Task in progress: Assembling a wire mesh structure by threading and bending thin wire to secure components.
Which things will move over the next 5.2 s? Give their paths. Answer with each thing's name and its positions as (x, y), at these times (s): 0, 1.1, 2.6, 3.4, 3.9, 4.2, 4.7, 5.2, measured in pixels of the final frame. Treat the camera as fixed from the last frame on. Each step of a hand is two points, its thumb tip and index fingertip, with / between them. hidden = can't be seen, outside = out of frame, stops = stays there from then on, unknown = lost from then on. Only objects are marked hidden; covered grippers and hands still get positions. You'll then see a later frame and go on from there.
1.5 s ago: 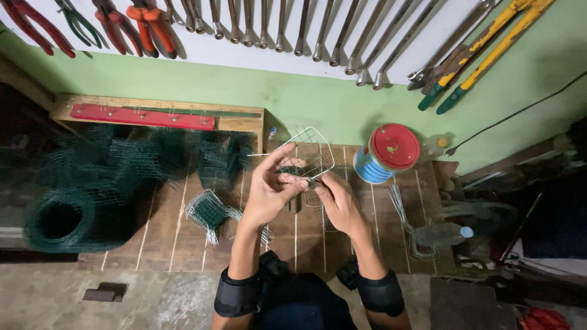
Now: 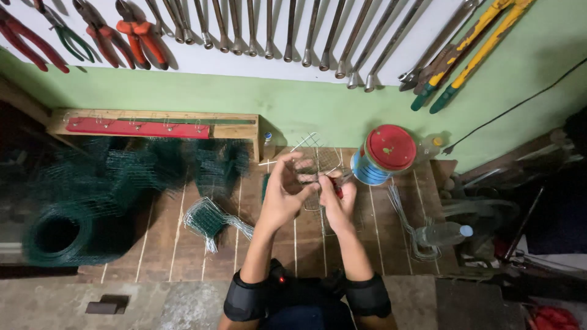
wire mesh structure with bent wire frame: (316, 170) (331, 169) (357, 176) (358, 175) (358, 174) (357, 173) stops
small red-handled needle-nose pliers: (338, 184) (358, 173) (385, 172) (381, 182) (379, 183) (375, 184) (367, 184) (367, 182)
left hand: (316, 187)/(302, 155) (315, 160)/(301, 154) (343, 177)/(339, 162) (351, 181)/(347, 163) (354, 184)/(345, 163) (358, 188)/(358, 175) (355, 190)/(356, 182) (352, 188)/(351, 178)
right hand: (323, 178)/(324, 179) (343, 168)/(343, 163) (374, 171)/(371, 172) (361, 184)/(358, 179) (362, 183)/(359, 178) (361, 185)/(358, 180) (354, 188)/(351, 185) (355, 186)/(356, 186)

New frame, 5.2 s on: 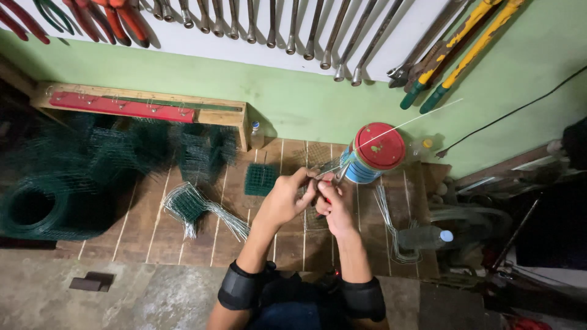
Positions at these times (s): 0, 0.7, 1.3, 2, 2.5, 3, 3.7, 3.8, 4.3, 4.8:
wire mesh structure with bent wire frame: (320, 172) (308, 168) (293, 160) (282, 160) (280, 163) (281, 164) (275, 163) (276, 161) (276, 161) (275, 167)
small red-handled needle-nose pliers: (336, 181) (328, 177) (309, 177) (277, 174) (269, 173) (267, 174) (262, 173) (262, 172) (262, 178) (259, 185)
left hand: (315, 185)/(315, 175) (292, 173)/(295, 165) (275, 171)/(276, 161) (260, 168)/(257, 150) (254, 166)/(255, 150) (251, 167)/(256, 148) (249, 168)/(251, 149) (249, 168)/(251, 149) (249, 174)/(252, 150) (246, 181)/(254, 155)
right hand: (322, 184)/(324, 183) (311, 177)/(309, 174) (291, 171)/(294, 177) (280, 177)/(277, 180) (269, 176)/(272, 180) (266, 177)/(270, 179) (261, 176)/(264, 180) (262, 177)/(265, 181) (260, 179)/(269, 186) (253, 183)/(260, 177)

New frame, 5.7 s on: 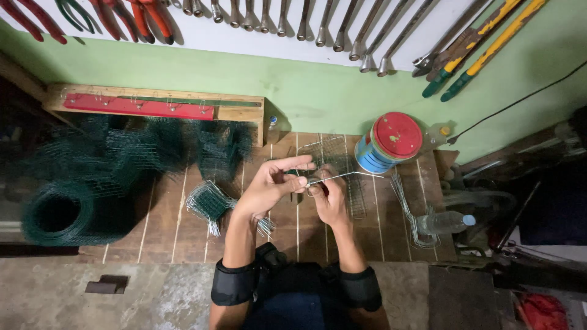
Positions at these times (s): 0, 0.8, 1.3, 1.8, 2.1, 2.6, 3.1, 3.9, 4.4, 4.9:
wire mesh structure with bent wire frame: (328, 169) (323, 156) (323, 157) (328, 162) (327, 162) (318, 155) (316, 153) (329, 156) (350, 156) (366, 157)
small red-handled needle-nose pliers: (315, 184) (320, 175) (316, 167) (315, 168) (314, 169) (313, 170) (312, 173) (361, 173) (379, 176) (397, 180)
left hand: (304, 182)/(310, 159) (307, 175)/(303, 146) (307, 164)/(304, 154) (311, 171)/(310, 159) (310, 171)/(310, 159) (302, 166)/(297, 151) (299, 172)/(293, 148) (316, 164)/(319, 151) (347, 169)/(340, 141) (357, 167)/(354, 156)
right hand: (308, 183)/(313, 178) (315, 177)/(320, 173) (317, 171)/(318, 177) (320, 173)/(310, 177) (317, 174)/(311, 180) (316, 177)/(319, 168) (313, 177)/(317, 179) (352, 161)/(346, 158) (369, 165)/(363, 162) (385, 169)/(378, 170)

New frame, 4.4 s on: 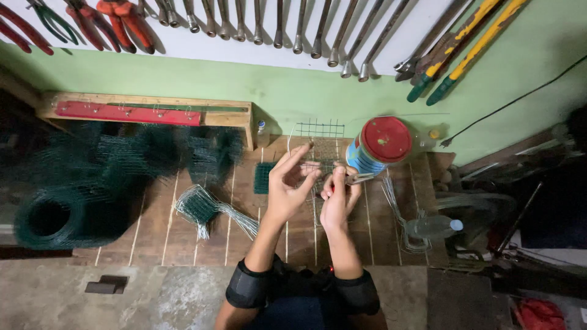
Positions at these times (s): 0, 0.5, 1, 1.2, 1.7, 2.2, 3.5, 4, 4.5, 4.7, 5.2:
wire mesh structure with bent wire frame: (321, 160) (338, 161) (348, 167) (349, 167) (346, 175) (343, 177) (347, 178) (341, 162) (341, 163) (340, 164) (345, 179)
small red-handled needle-nose pliers: (352, 180) (369, 184) (380, 186) (379, 187) (381, 184) (380, 185) (380, 185) (353, 172) (350, 173) (351, 175) (357, 181)
left hand: (317, 173)/(309, 145) (329, 171)/(324, 160) (339, 178)/(331, 160) (341, 177)/(333, 162) (339, 176)/(335, 160) (345, 179)/(340, 163) (350, 180)/(344, 159) (345, 174)/(337, 153) (344, 175)/(337, 157) (343, 176)/(336, 158) (341, 180)/(339, 162)
right hand: (341, 169)/(336, 166) (357, 172)/(351, 174) (367, 177)/(361, 174) (365, 177)/(359, 177) (369, 178)/(363, 175) (367, 178)/(361, 176) (370, 178)/(365, 178) (357, 179)/(347, 174) (352, 177)/(346, 172) (352, 176)/(348, 175) (351, 181)/(356, 174)

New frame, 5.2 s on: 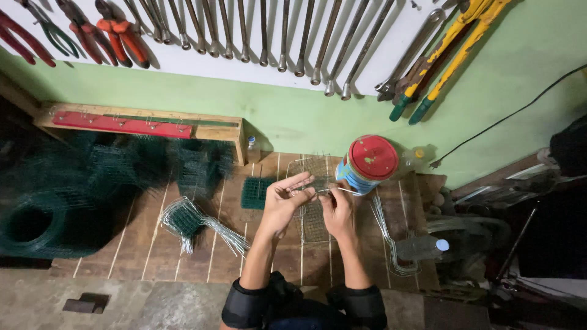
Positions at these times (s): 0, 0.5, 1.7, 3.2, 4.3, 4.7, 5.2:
wire mesh structure with bent wire frame: (314, 191) (313, 191) (268, 172) (267, 179) (276, 188) (290, 183) (304, 182)
small red-handled needle-nose pliers: (326, 193) (325, 192) (275, 184) (275, 190) (302, 192) (321, 190) (335, 186)
left hand: (309, 191)/(309, 174) (302, 192)/(307, 179) (262, 180)/(260, 171) (256, 192)/(255, 180) (254, 172)/(243, 180) (267, 177)/(247, 184) (292, 187)/(293, 167)
right hand: (319, 193)/(326, 187) (313, 197)/(321, 185) (274, 189)/(281, 182) (270, 191)/(277, 187) (306, 179)/(294, 183) (312, 181)/(307, 181) (327, 175)/(329, 183)

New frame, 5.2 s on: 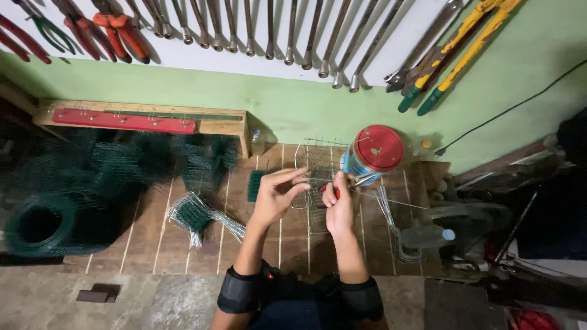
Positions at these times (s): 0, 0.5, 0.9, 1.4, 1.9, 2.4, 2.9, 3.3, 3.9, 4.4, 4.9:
wire mesh structure with bent wire frame: (318, 182) (326, 184) (331, 186) (333, 187) (332, 188) (334, 188) (337, 190) (337, 191) (334, 188) (331, 186) (327, 185)
small red-handled needle-nose pliers: (349, 185) (361, 188) (364, 190) (366, 194) (363, 194) (366, 195) (369, 199) (369, 202) (364, 199) (362, 199) (357, 199)
left hand: (308, 187)/(308, 168) (317, 180)/(315, 174) (317, 186)/(319, 175) (319, 188)/(321, 178) (325, 195)/(324, 175) (331, 196)/(325, 175) (335, 194)/(330, 178) (331, 194)/(328, 179) (336, 200)/(339, 185) (336, 199)/(333, 182) (330, 194)/(328, 182)
right hand: (340, 174)/(342, 182) (344, 181)/(349, 187) (349, 184)/(352, 189) (353, 186)/(356, 193) (354, 185)/(355, 191) (356, 187)/(357, 192) (359, 192)/(362, 194) (360, 192)/(361, 197) (358, 191)/(352, 196) (354, 190)/(347, 194) (346, 192)/(340, 197)

